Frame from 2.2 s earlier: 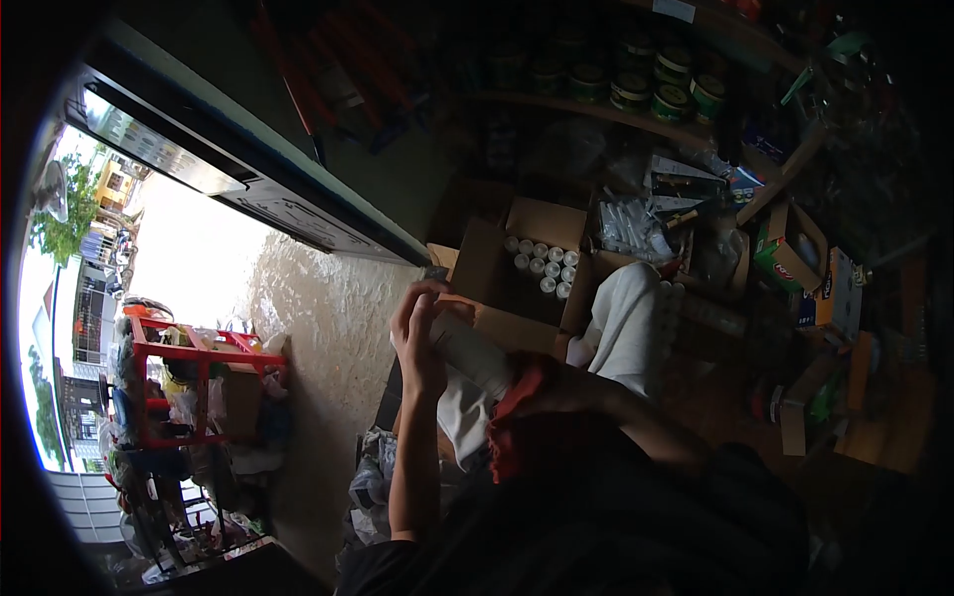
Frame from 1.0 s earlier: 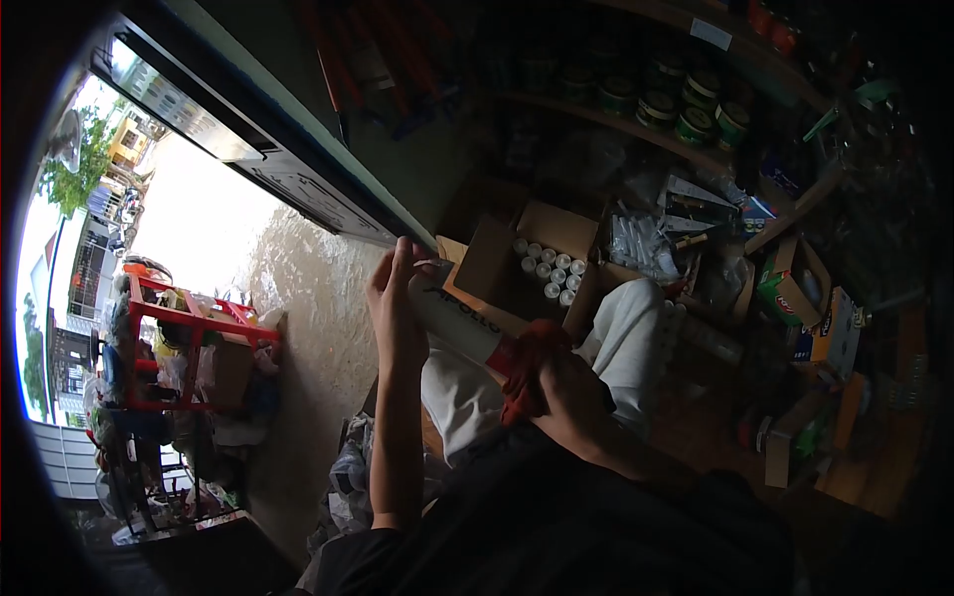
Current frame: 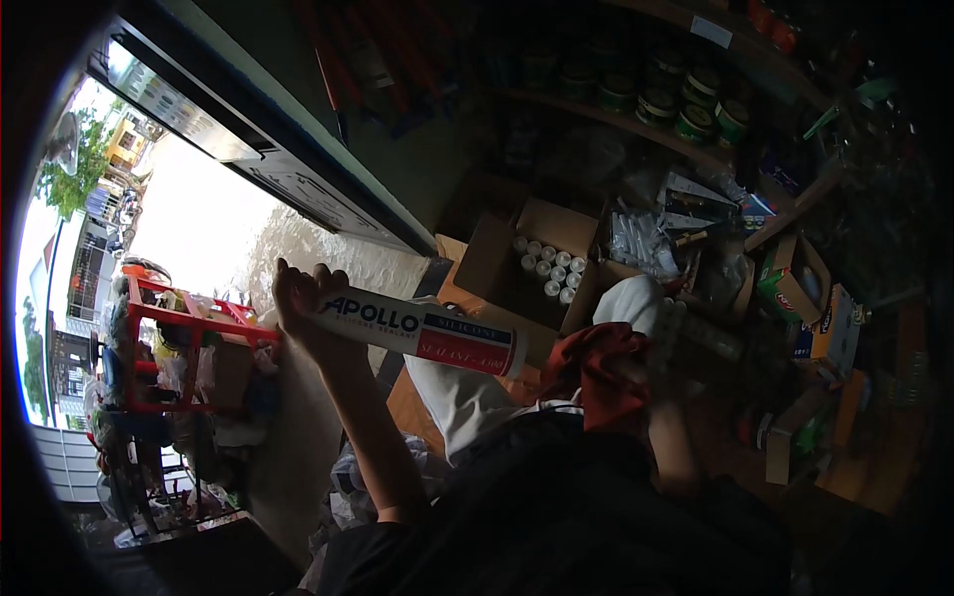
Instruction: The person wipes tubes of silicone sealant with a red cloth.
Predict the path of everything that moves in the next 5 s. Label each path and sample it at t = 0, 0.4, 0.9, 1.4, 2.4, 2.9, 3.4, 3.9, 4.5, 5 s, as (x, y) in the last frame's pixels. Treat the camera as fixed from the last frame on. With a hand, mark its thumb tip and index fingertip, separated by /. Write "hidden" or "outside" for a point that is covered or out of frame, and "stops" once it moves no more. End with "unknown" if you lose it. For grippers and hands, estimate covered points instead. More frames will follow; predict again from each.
red cloth: (596, 375) (527, 411) (530, 393) (546, 384) (457, 353) (449, 407) (443, 411) (456, 427) (433, 362) (435, 395)
white Apollo sealant tube: (420, 331) (494, 383) (521, 380) (522, 327) (490, 404) (457, 357) (449, 368) (465, 373) (467, 424) (444, 414)
left hand: (277, 264)/(301, 301) (418, 277)/(440, 324) (473, 267)/(487, 301) (443, 259)/(472, 244) (411, 322)/(441, 294) (417, 311)/(444, 305) (393, 328)/(421, 316) (411, 326)/(457, 298) (430, 356)/(468, 329) (388, 357)/(415, 338)
right hand: (561, 413)/(549, 376) (500, 413)/(491, 392) (496, 372)/(497, 329) (529, 349)/(518, 340) (452, 384)/(439, 327) (448, 410)/(443, 370) (457, 438)/(427, 411) (460, 446)/(450, 416) (453, 385)/(430, 348) (467, 376)/(448, 343)

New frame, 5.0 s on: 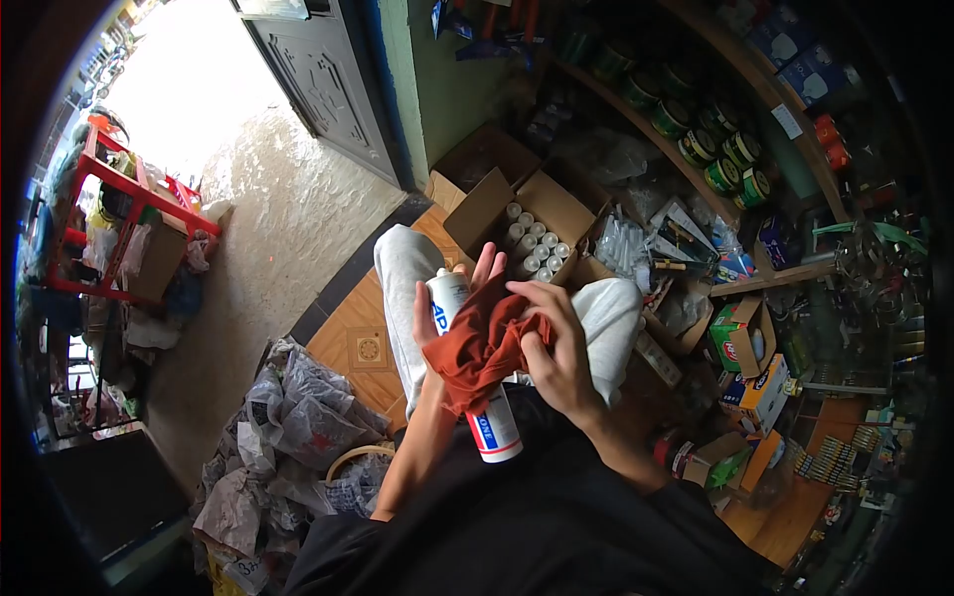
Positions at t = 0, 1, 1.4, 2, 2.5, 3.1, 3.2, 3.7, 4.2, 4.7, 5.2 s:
red cloth: (481, 343) (493, 376) (497, 386) (474, 300) (536, 392) (492, 369) (493, 383) (485, 356) (450, 334) (501, 375) (570, 330)
white Apollo sealant tube: (473, 367) (498, 351) (425, 306) (517, 377) (478, 325) (478, 334) (470, 323) (452, 309) (487, 341) (450, 291) (451, 328)
left hand: (416, 283)/(461, 269) (439, 274)/(490, 270) (348, 255)/(390, 227) (451, 301)/(489, 282) (423, 267)/(483, 257) (414, 269)/(479, 269) (406, 263)/(472, 265) (370, 276)/(451, 246) (396, 277)/(462, 235) (380, 232)/(419, 200) (367, 280)/(421, 262)
right hand: (527, 329)/(517, 287) (478, 353)/(498, 327) (495, 365)/(506, 357) (482, 271)/(498, 269) (532, 360)/(541, 347) (487, 375)/(492, 347) (486, 380)/(496, 360) (487, 335)/(499, 321) (457, 325)/(463, 309) (512, 368)/(521, 358) (601, 302)/(590, 311)

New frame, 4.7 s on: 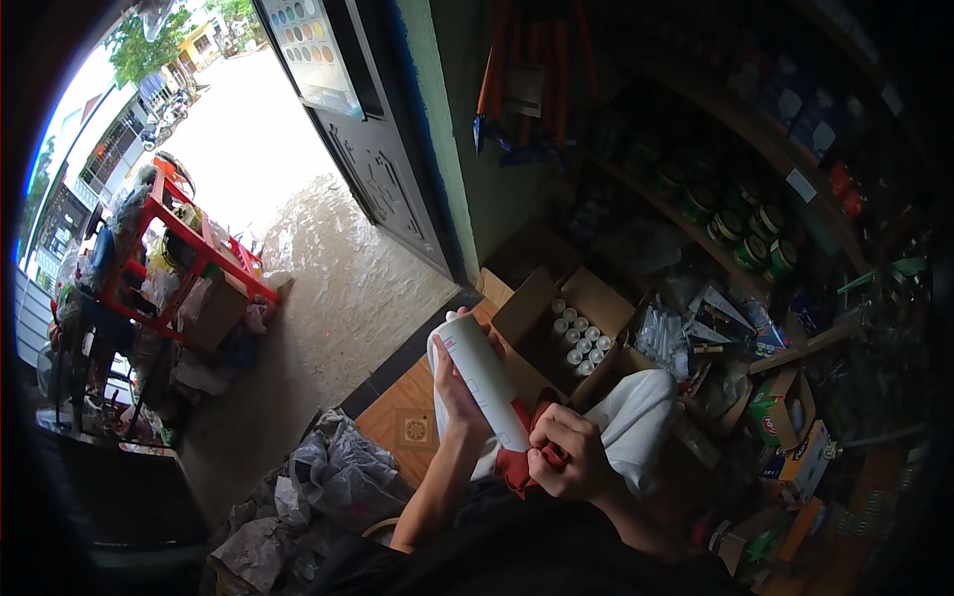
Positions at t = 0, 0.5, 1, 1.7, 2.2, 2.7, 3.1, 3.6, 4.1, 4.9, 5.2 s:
red cloth: (525, 459) (586, 423) (502, 395) (615, 451) (670, 504) (704, 513) (650, 512) (624, 449) (631, 442) (706, 395) (673, 337)
white Apollo sealant tube: (489, 387) (490, 417) (530, 458) (561, 410) (642, 453) (702, 490) (644, 495) (620, 428) (630, 423) hidden hidden
left hand: (432, 336)/(465, 310) (419, 372)/(466, 360) (494, 395)/(528, 379) (574, 431)/(578, 369) (639, 485)/(677, 441) (656, 495)/(672, 485) (492, 404)/(498, 391) (493, 399)/(494, 385) (496, 393)/(494, 381) (517, 394)/(523, 386) (573, 373)/(573, 369)
right hand: (535, 454)/(543, 445) (613, 399)/(605, 407) (506, 358)/(519, 366) (610, 423)/(622, 420) (668, 472)/(676, 463) (702, 506)/(709, 505) (644, 501)/(648, 503) (622, 434)/(619, 440) (632, 435)/(632, 436) (723, 394)/(716, 382) (687, 330)/(676, 318)

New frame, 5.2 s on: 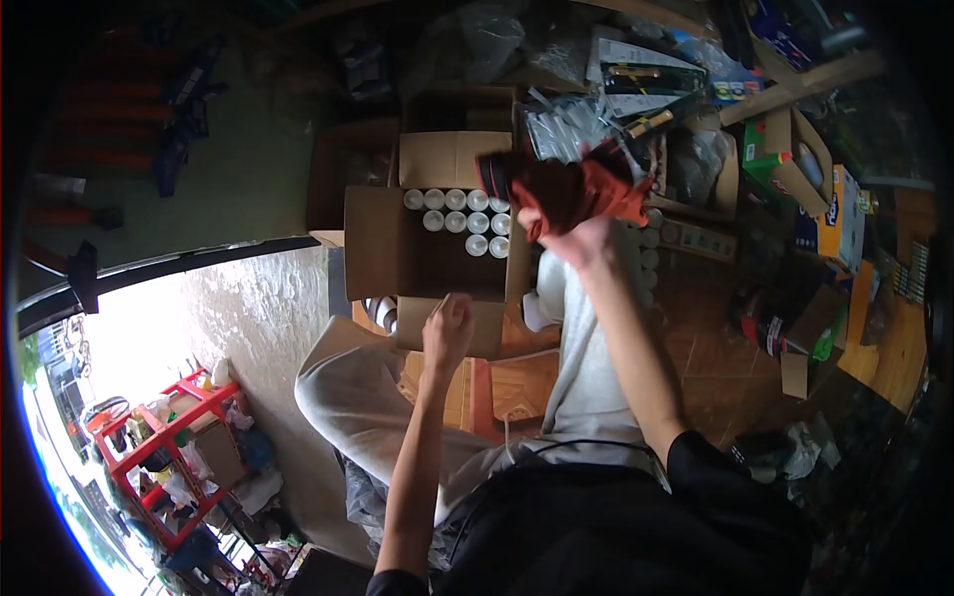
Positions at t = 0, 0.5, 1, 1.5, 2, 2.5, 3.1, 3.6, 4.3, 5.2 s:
red cloth: (574, 194) (532, 175) (534, 180) (539, 188) (615, 349) outside outside outside outside (443, 561)
white Apollo sealant tube: (434, 221) (434, 221) (437, 233) (348, 396) (425, 526) (400, 519) (404, 526) (394, 524) (373, 529) (390, 526)
left hand: (468, 308)/(465, 302) (429, 218)/(413, 205) (447, 232)/(429, 221) (267, 473)/(207, 414) (382, 567)/(429, 530) (368, 560)/(388, 529) (353, 558)/(402, 533) (341, 549)/(378, 531) (312, 560)/(325, 520) (330, 555)/(353, 508)
right hand: (594, 160)/(558, 158) (554, 148)/(523, 147) (555, 161)/(532, 154) (564, 166)/(536, 156) (652, 330)/(625, 319) outside outside outside outside (438, 562)/(456, 542)

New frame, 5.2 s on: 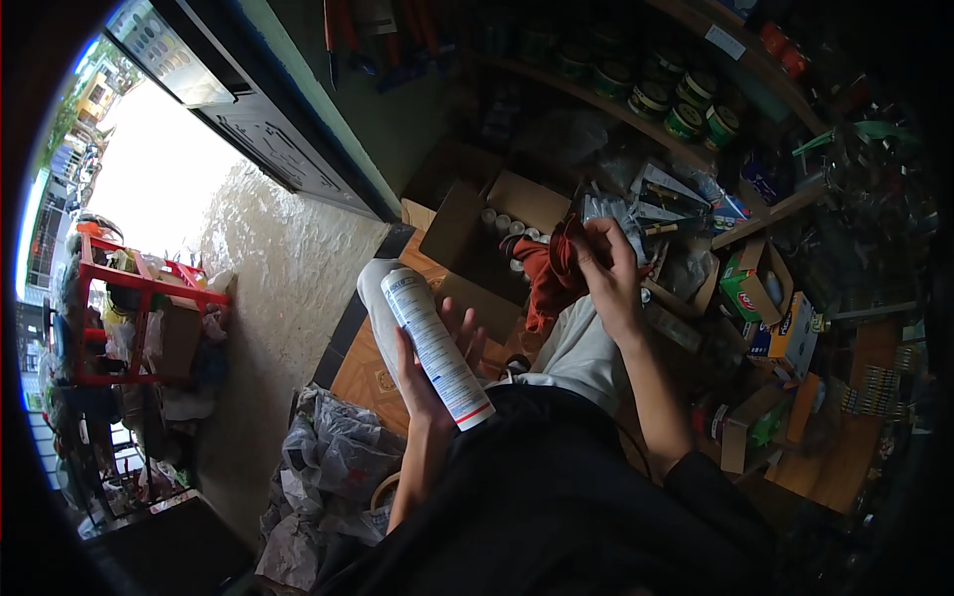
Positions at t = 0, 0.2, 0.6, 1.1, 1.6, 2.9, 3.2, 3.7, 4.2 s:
red cloth: (550, 274) (555, 257) (564, 216) (551, 230) (585, 233) (524, 285) (559, 272) (544, 304) (571, 300)
white Apollo sealant tube: (437, 349) (446, 361) (438, 351) (485, 330) (506, 314) (483, 320) (490, 314) (523, 329) (587, 375)
left hand: (391, 330)/(436, 303) (402, 340)/(452, 318) (391, 332)/(446, 309) (452, 305)/(520, 294) (473, 282)/(537, 299) (441, 308)/(517, 309) (462, 307)/(508, 293) (505, 321)/(531, 294) (600, 395)/(600, 329)
right hand: (570, 239)/(576, 240) (568, 216)/(580, 207) (600, 161)/(606, 161) (575, 176)/(598, 164) (634, 141)/(639, 138) (532, 319)/(533, 306) (573, 288)/(580, 272) (545, 300)/(527, 306) (596, 270)/(574, 260)

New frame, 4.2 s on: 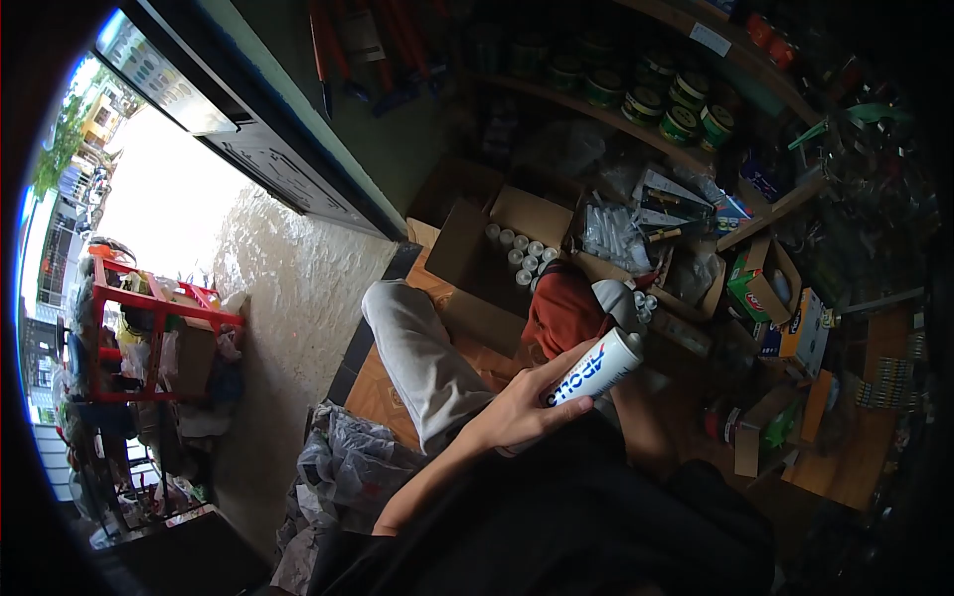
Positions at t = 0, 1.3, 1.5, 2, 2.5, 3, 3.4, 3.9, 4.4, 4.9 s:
red cloth: (566, 313) (489, 360) (483, 314) (474, 353) (563, 274) (513, 323) (528, 327) (511, 318) (509, 311) (507, 329)
white Apollo sealant tube: (578, 387) (433, 306) (470, 363) (409, 302) (433, 363) (418, 356) (446, 361) (414, 345) (411, 341) (410, 338)
left hand: (591, 406)/(591, 341) (407, 315)/(448, 285) (438, 327)/(467, 300) (377, 293)/(410, 269) (397, 341)/(438, 333) (385, 330)/(445, 305) (416, 331)/(446, 311) (375, 315)/(435, 319) (368, 314)/(420, 316) (368, 313)/(418, 313)
right hand: (588, 283)/(569, 274) (450, 393)/(436, 355) (437, 340)/(429, 297) (461, 380)/(434, 358) (543, 278)/(531, 245) (506, 294)/(468, 290) (503, 316)/(481, 326) (574, 278)/(536, 297) (570, 276)/(560, 287) (564, 333)/(558, 320)

